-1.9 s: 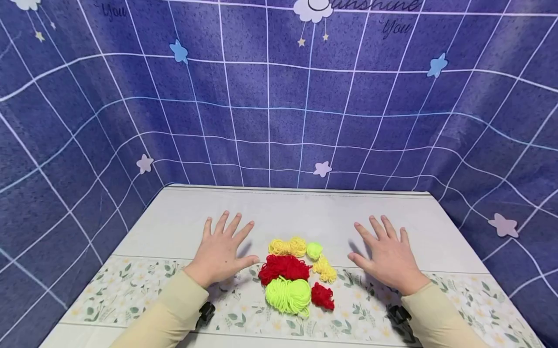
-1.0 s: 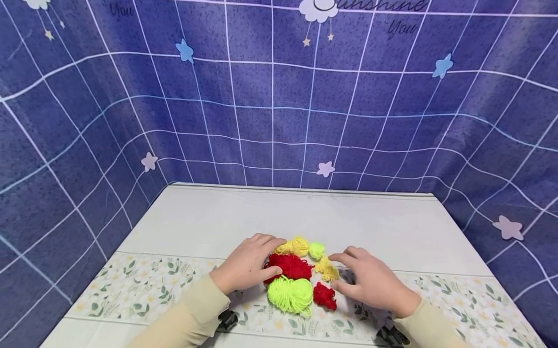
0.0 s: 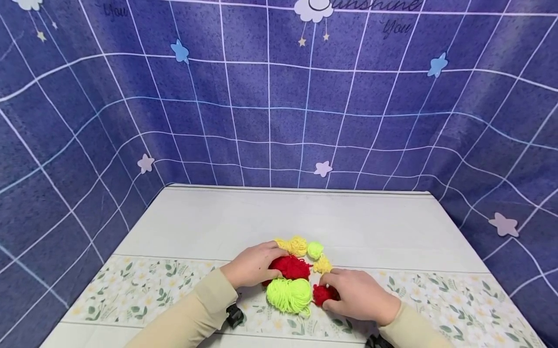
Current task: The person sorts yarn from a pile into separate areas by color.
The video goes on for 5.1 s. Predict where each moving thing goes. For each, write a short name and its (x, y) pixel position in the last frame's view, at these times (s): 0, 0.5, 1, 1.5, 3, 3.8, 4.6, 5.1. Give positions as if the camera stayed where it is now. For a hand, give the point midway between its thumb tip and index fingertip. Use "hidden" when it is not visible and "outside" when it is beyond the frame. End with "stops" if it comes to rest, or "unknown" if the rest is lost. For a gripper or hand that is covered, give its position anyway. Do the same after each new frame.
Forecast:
small red yarn bundle: (324, 295) (336, 290) (368, 264) (402, 251) stops
large red yarn bundle: (289, 268) (289, 268) (289, 268) (289, 268) (290, 261) (348, 245) (377, 250) (375, 250)
left hand: (281, 265) (280, 265) (280, 265) (280, 265) (281, 256) (335, 239) (364, 246) (366, 244)
right hand: (315, 298) (326, 292) (359, 267) (393, 254) (396, 248) stops

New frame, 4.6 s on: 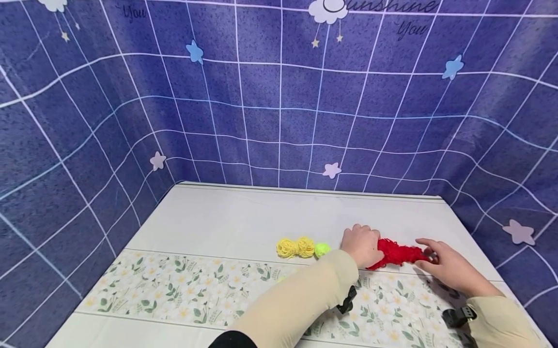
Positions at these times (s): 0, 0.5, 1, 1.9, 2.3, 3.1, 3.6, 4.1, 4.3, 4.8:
large red yarn bundle: (388, 252) (386, 252) (375, 248) stops
small yellow yarn bundle: (335, 272) (335, 272) (335, 272) (335, 272) (335, 272) (331, 267) (330, 268) (329, 262) (331, 250) (326, 225)
left hand: (373, 249) (375, 247) (374, 242) (334, 253) (310, 258) (293, 244) stops
right hand: (408, 253) (408, 251) (403, 245) (361, 250) (344, 255) (326, 270) (327, 274) (326, 267) (327, 254) (321, 227)

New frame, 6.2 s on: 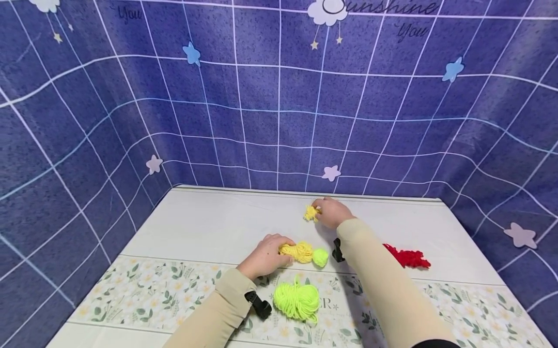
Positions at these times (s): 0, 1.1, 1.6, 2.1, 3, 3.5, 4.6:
large yellow yarn bundle: (297, 252) (295, 229) (292, 214) stops
left hand: (288, 252) (286, 228) (282, 214) (283, 213) (286, 223) (287, 247) (293, 293)
right hand: (308, 211) (317, 214) (321, 217) (321, 218) (319, 223) (316, 238) (311, 257)

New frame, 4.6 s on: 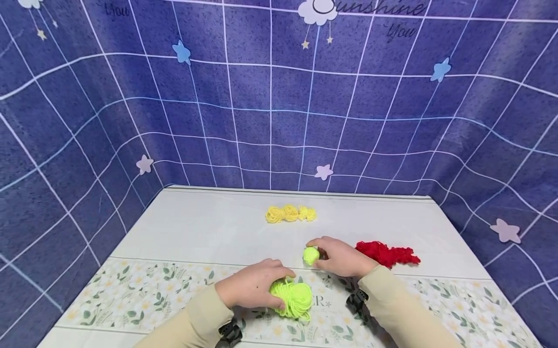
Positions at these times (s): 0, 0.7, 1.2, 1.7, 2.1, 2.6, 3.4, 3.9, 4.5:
large neon green yarn skein: (291, 299) (289, 294) (275, 277) (259, 263) (246, 256) (224, 244) (219, 242) (218, 241) hidden
small neon green yarn ball: (310, 255) (310, 257) (310, 257) (310, 256) (310, 257) (310, 257) (305, 254) (269, 237) (241, 240)
left hand: (286, 292) (279, 291) (265, 274) (251, 261) (237, 253) (214, 240) (210, 238) (210, 236) unknown
right hand: (304, 255) (303, 259) (303, 259) (303, 260) (303, 259) (304, 259) (297, 256) (261, 238) (236, 240)

